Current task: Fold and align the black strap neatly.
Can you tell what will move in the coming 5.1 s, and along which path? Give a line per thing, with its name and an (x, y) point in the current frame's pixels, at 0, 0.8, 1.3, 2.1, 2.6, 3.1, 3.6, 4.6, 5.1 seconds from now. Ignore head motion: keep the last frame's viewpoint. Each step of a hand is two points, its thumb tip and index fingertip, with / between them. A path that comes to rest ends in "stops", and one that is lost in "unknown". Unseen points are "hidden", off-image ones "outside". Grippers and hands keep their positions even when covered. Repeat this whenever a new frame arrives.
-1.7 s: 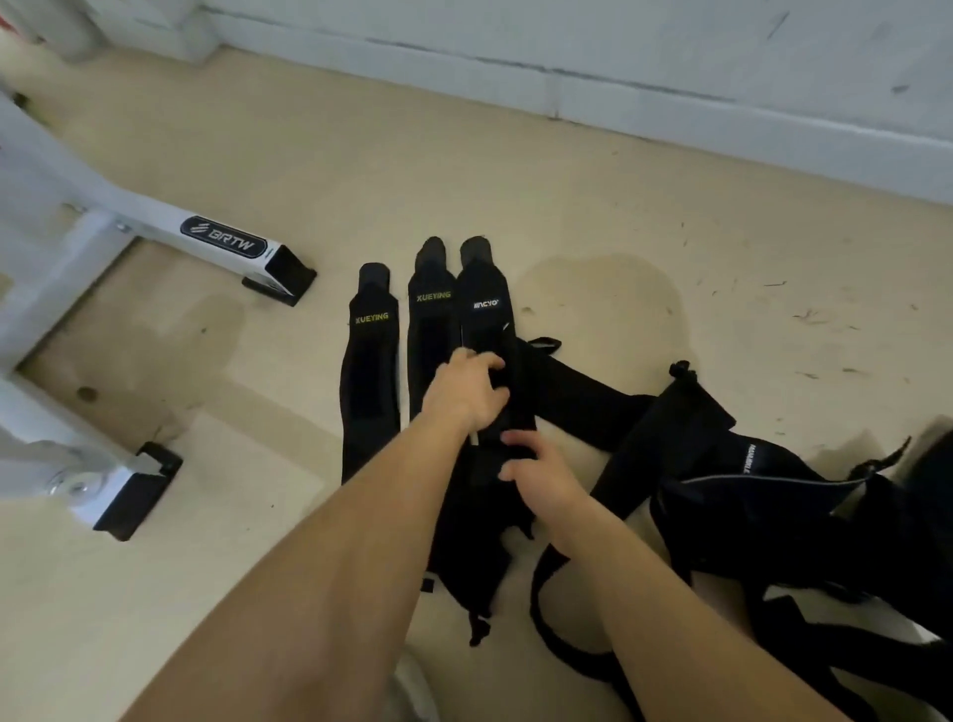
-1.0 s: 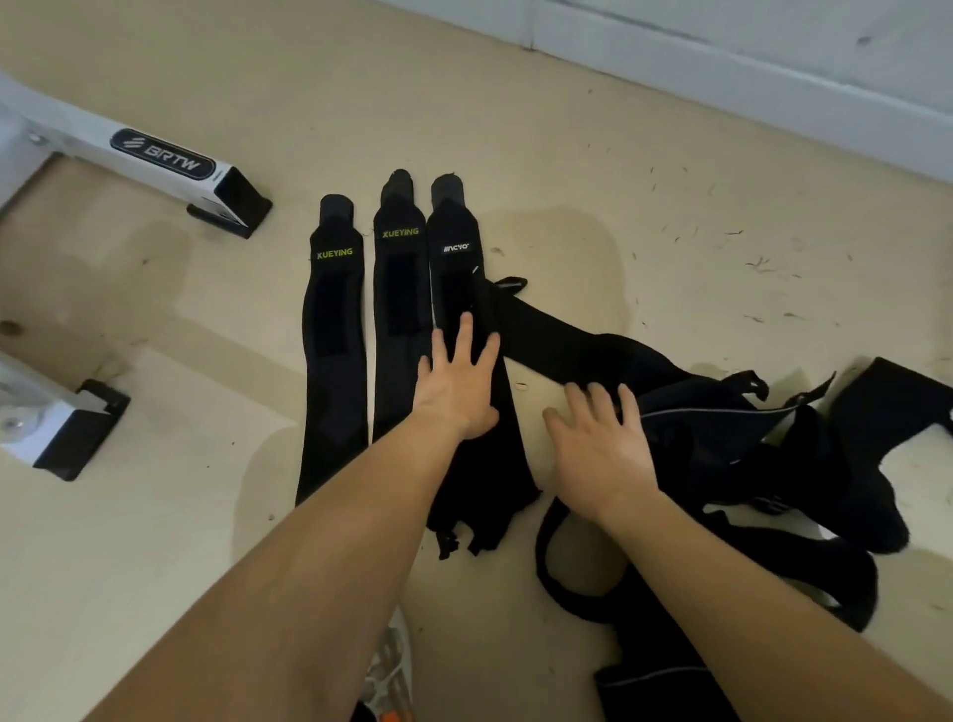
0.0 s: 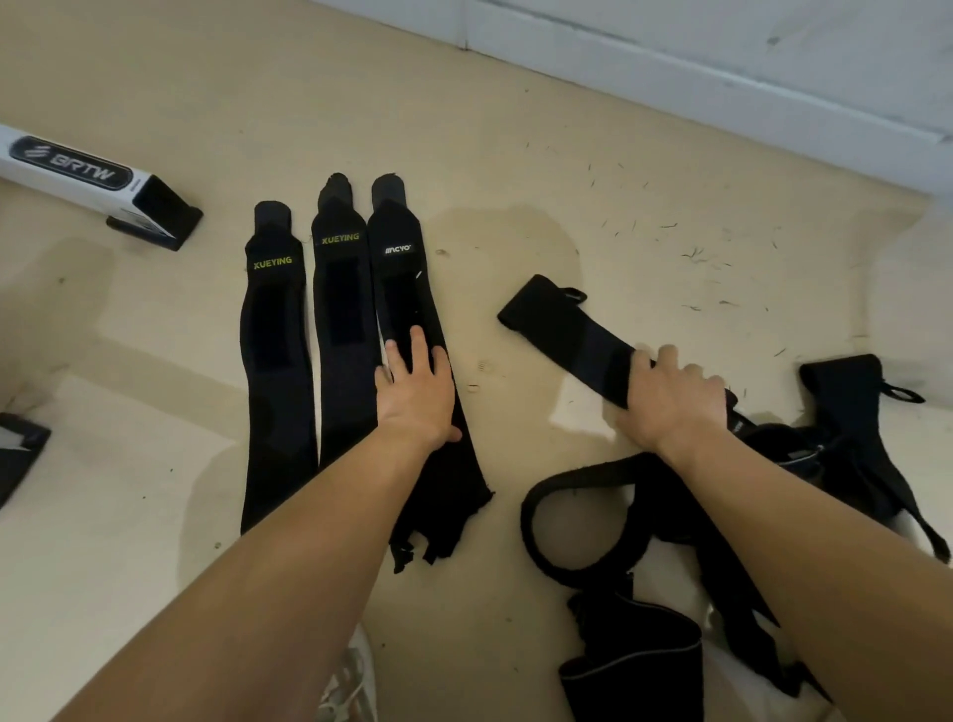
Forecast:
black wrist wrap with grey stripes and small white-yellow logo: (610, 369) (767, 390) outside hidden hidden hidden hidden hidden outside
left hand: (453, 436)/(433, 345) (670, 327)/(665, 333) (743, 248)/(778, 251) outside (737, 437)/(737, 427) (440, 357)/(421, 310) (736, 385)/(836, 439) (556, 620)/(505, 577) (592, 488)/(569, 455)
right hand: (633, 404)/(646, 371) (707, 317)/(689, 289) (870, 290)/(790, 313) outside outside/(845, 691) outside/(882, 704) (940, 629)/(862, 532) outside (805, 614)/(774, 635)

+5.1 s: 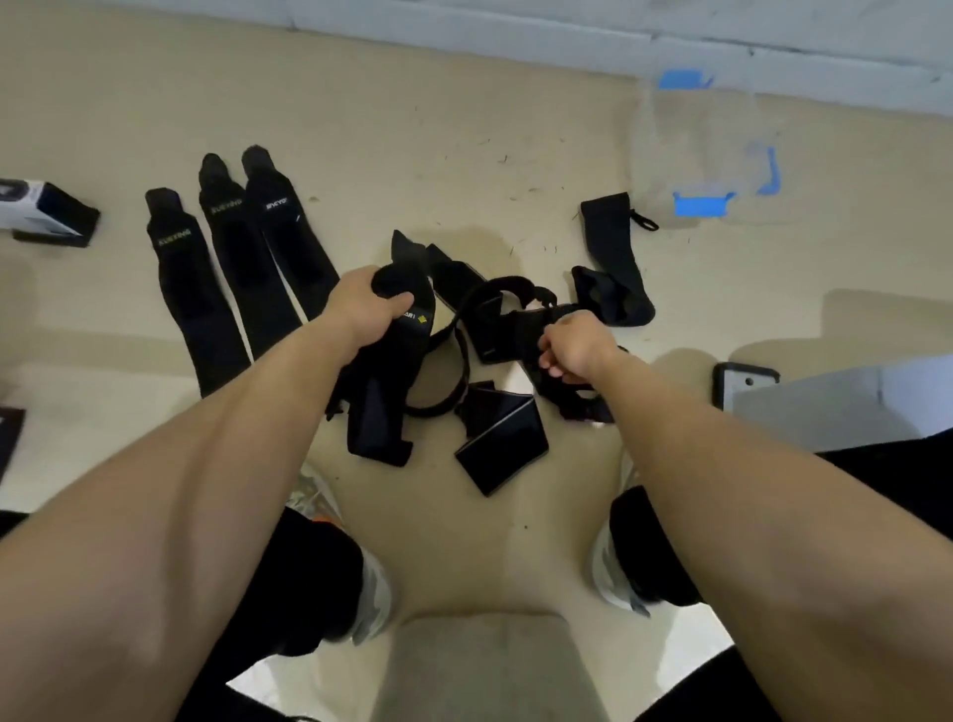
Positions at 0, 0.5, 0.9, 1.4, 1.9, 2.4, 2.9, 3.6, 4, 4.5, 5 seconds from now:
black wrist wrap with grey stripes and small white-yellow logo: (387, 372) (369, 406) (367, 400) (370, 388) (400, 372) (409, 285) hidden hidden hidden hidden hidden
black BOKEERSI wrist wrap: (454, 357) (454, 357) (427, 338) (438, 365) (458, 328) (500, 293) (476, 275) (494, 273) (485, 276) (473, 288) (475, 269)
left hand: (410, 296)/(400, 289) (393, 380)/(386, 357) (396, 366)/(393, 353) (376, 338)/(362, 321) (411, 304)/(412, 292) (455, 185)/(476, 198) (447, 146)/(516, 155) (520, 173)/(525, 205) (479, 217)/(505, 215) (480, 209)/(498, 214) (478, 134)/(501, 168)
right hand: (554, 341)/(541, 359) (504, 451)/(501, 434) (452, 391)/(436, 359) (464, 357)/(473, 359) (492, 353)/(467, 349) (512, 277)/(483, 249) (502, 157)/(499, 130) (502, 205)/(540, 129) (563, 125)/(609, 117) (537, 80)/(543, 35) (501, 29)/(502, 8)

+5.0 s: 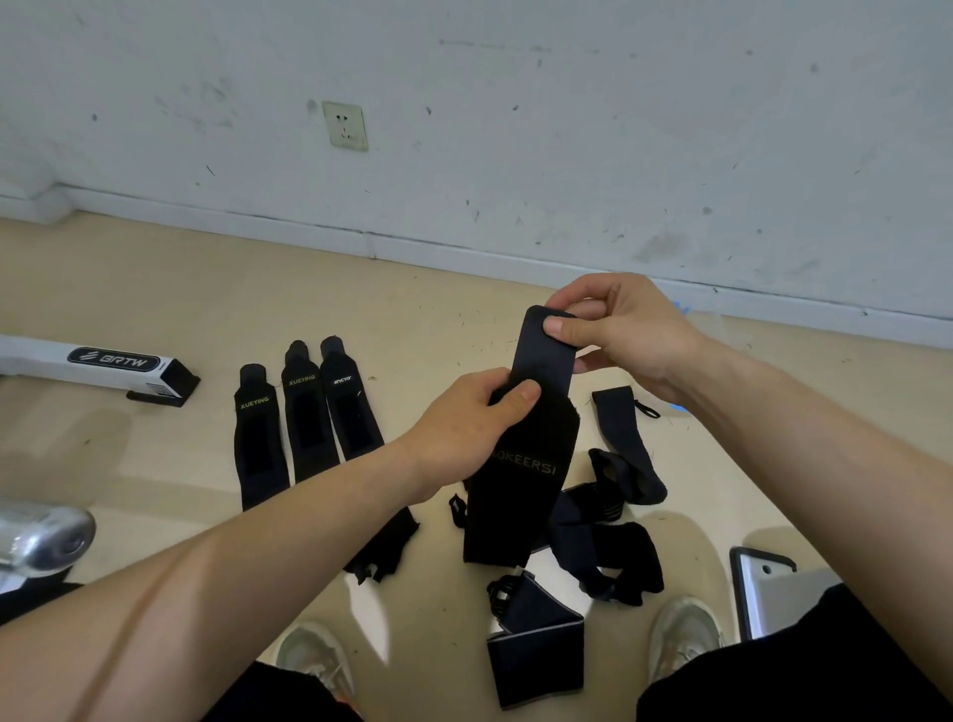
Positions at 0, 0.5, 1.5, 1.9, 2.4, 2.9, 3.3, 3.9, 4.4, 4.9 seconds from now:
black BOKEERSI wrist wrap: (521, 462) (457, 406) (417, 402) (405, 382) (409, 409) (420, 424) (455, 490) stops
black wrist wrap with grey piping: (584, 503) (584, 503) (584, 503) (584, 503) (584, 503) (584, 503) (519, 445) (569, 511) (623, 443) (867, 357)
left hand: (530, 379)/(542, 396) (416, 288)/(444, 310) (382, 335)/(366, 329) (377, 323)/(359, 316) (439, 463)/(419, 416) (414, 463)/(411, 408) (503, 476)/(498, 466) (557, 549)/(540, 535) (565, 470)/(567, 469) (598, 391)/(595, 396)
right hand: (546, 324)/(546, 315) (480, 400)/(464, 412) (459, 508)/(455, 508) (441, 486)/(440, 477) (424, 492)/(435, 482) (448, 531)/(456, 518) (508, 497)/(501, 499) (573, 545)/(569, 524) (590, 434)/(569, 457) (611, 337)/(596, 328)

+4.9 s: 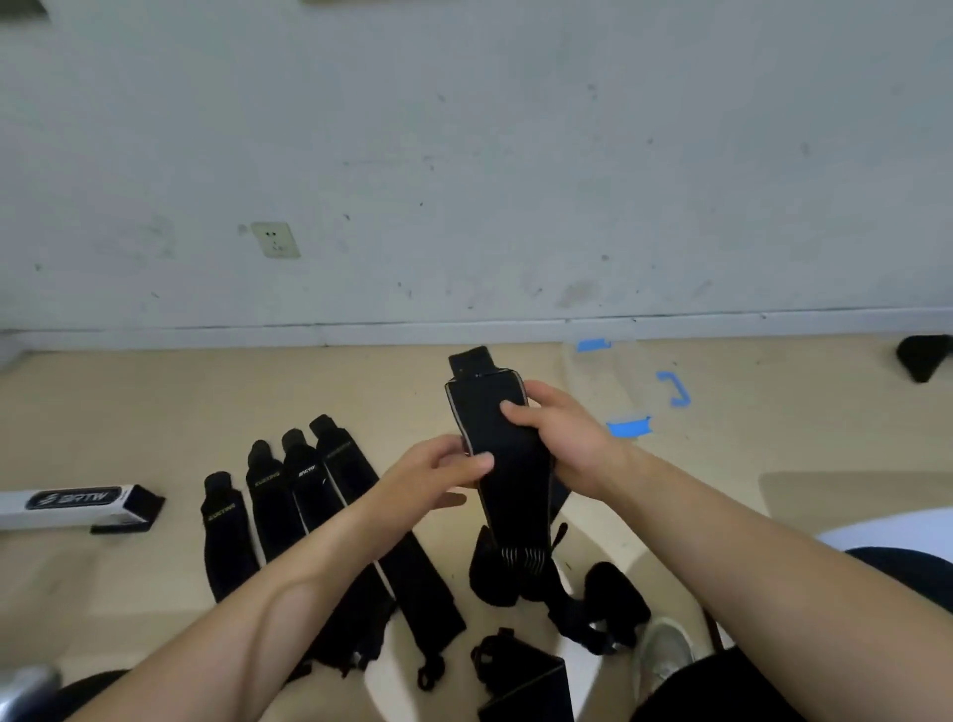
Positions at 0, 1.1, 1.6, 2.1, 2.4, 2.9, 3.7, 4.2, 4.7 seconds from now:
black wrist wrap with grey piping: (509, 469) (461, 466) (472, 492) (449, 487) (435, 544) (430, 578) (435, 470) (398, 454) (427, 483)
black wrist wrap with grey piping: (524, 685) (524, 685) (524, 685) (524, 685) (524, 685) (513, 706) (497, 528) (479, 420) (525, 514)
left hand: (492, 458)/(497, 460) (427, 415)/(427, 410) (454, 419)/(440, 407) (412, 431)/(422, 440) (405, 474)/(411, 479) (414, 515)/(419, 523) (427, 422)/(425, 421) (366, 392)/(389, 398) (395, 412)/(427, 415)
right hand: (501, 407)/(489, 400) (478, 419)/(476, 416) (471, 414)/(452, 425) (463, 528)/(450, 529) (501, 585)/(503, 602) outside/(526, 671) (513, 521)/(473, 515) (490, 421)/(449, 388) (477, 444)/(434, 384)

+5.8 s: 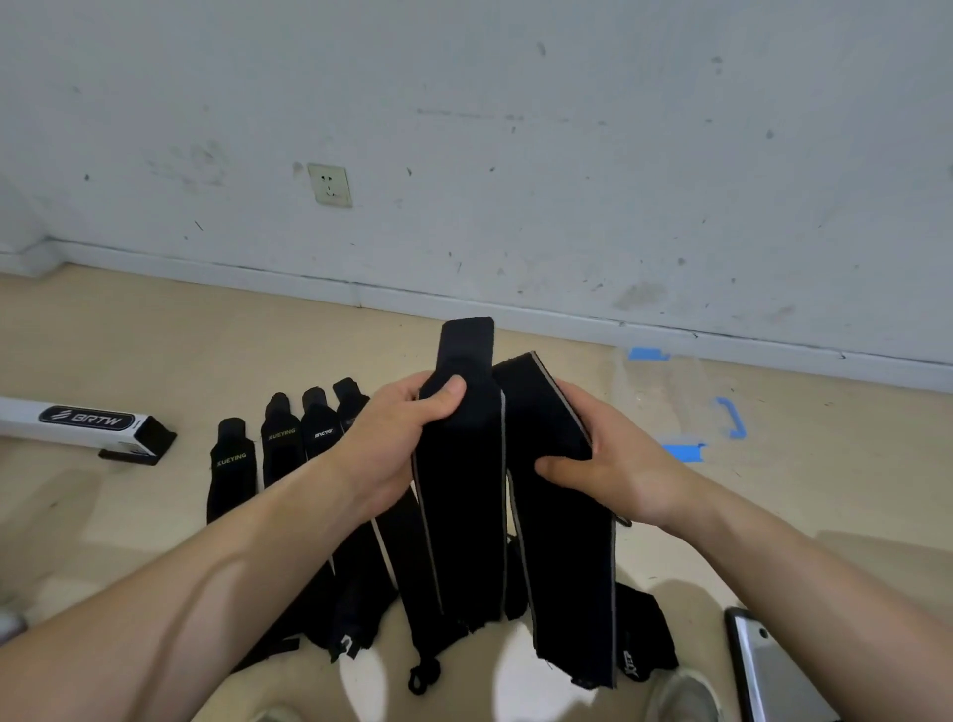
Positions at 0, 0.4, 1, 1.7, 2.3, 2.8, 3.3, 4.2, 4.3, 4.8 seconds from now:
black wrist wrap with grey piping: (465, 484) (482, 491) (465, 471) (491, 481) (480, 475) (438, 474) (421, 494) (424, 464) stops
black wrist wrap with grey piping: (563, 521) (569, 448) (594, 490) (514, 483) (486, 481) (441, 476) (425, 494) (427, 465) stops
left hand: (464, 384)/(482, 389) (507, 439)/(511, 442) (453, 378)/(481, 374) (482, 392)/(529, 387) (456, 373)/(474, 368) (403, 365)/(398, 350) (390, 396)/(384, 390) (443, 529)/(445, 484) (441, 528)/(444, 482) (440, 522)/(442, 476)
right hand: (537, 461)/(521, 383) (553, 390)/(526, 392) (572, 390)/(566, 386) (534, 400)/(539, 394) (495, 415)/(477, 422) (450, 496)/(443, 508) (471, 588)/(469, 575) (461, 546)/(459, 523) (461, 547)/(461, 520) (466, 559)/(466, 545)

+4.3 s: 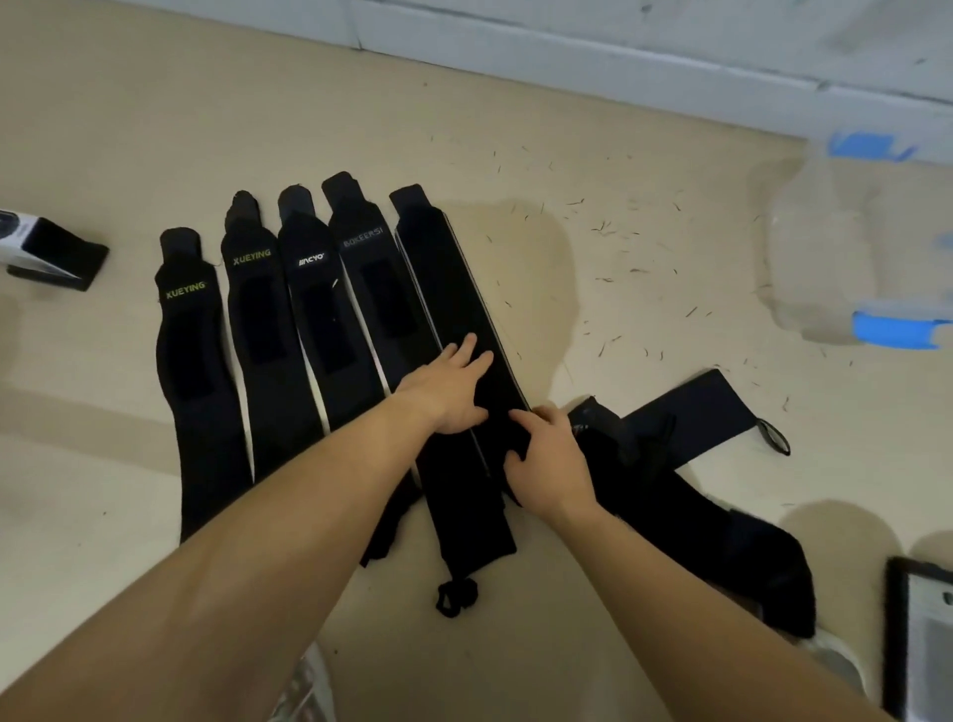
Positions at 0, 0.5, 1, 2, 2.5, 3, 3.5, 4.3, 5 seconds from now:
black wrist wrap with grey piping: (462, 327) (467, 320) (487, 359) (477, 343) (504, 346) stops
black wrist wrap with grey piping: (466, 327) (472, 320) (492, 359) (480, 343) (507, 346) stops
black XTEP wrist wrap: (670, 427) (670, 427) (670, 427) (670, 427) (662, 450) (673, 393) (667, 448) (885, 338) hidden
black XTEP wrist wrap: (727, 548) (727, 548) (727, 548) (727, 548) (721, 575) (698, 570) (704, 573) outside hidden
left hand: (483, 412)/(490, 346) (482, 403)/(486, 336) (529, 458)/(515, 382) (513, 461)/(500, 357) (596, 415)/(599, 395) (653, 333)/(655, 347) (651, 374)/(643, 380) (822, 87)/(759, 172) unknown
right hand: (513, 447)/(514, 405) (520, 467)/(520, 441) (528, 498)/(563, 463) (545, 503)/(542, 486) (675, 523)/(676, 478) (701, 546)/(680, 516) (738, 671)/(735, 573) (944, 506)/outside unknown

